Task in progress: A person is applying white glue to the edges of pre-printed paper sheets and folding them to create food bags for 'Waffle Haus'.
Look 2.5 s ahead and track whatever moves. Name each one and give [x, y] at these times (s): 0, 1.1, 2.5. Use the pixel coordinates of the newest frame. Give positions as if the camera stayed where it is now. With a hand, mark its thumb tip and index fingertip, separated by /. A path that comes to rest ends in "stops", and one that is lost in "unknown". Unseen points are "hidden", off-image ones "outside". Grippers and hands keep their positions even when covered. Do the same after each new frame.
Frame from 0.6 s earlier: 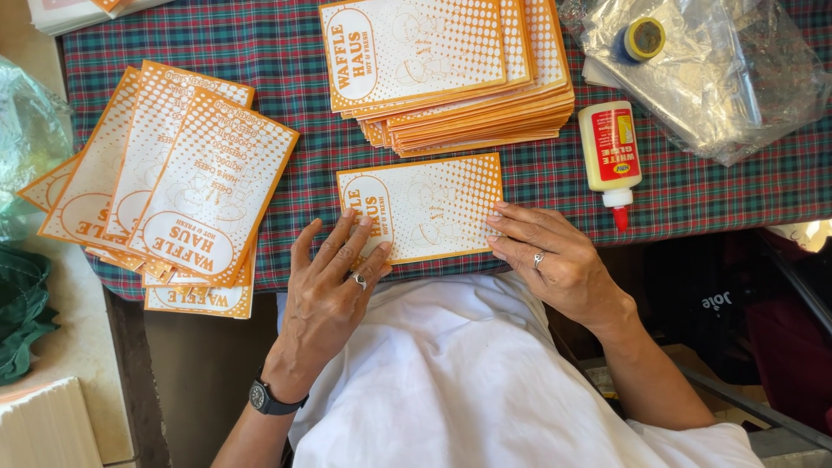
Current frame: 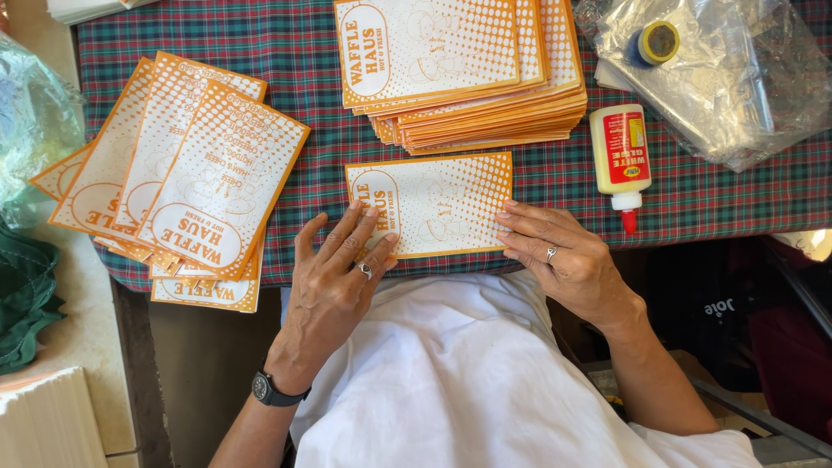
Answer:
folded orange and white Waffle Haus paper bag: [430, 205] [471, 270] [416, 208]
left hand: [392, 254]/[399, 238] [384, 271]/[382, 245] [404, 269]/[420, 255]
right hand: [503, 245]/[496, 240] [565, 234]/[581, 213] [496, 259]/[484, 269]

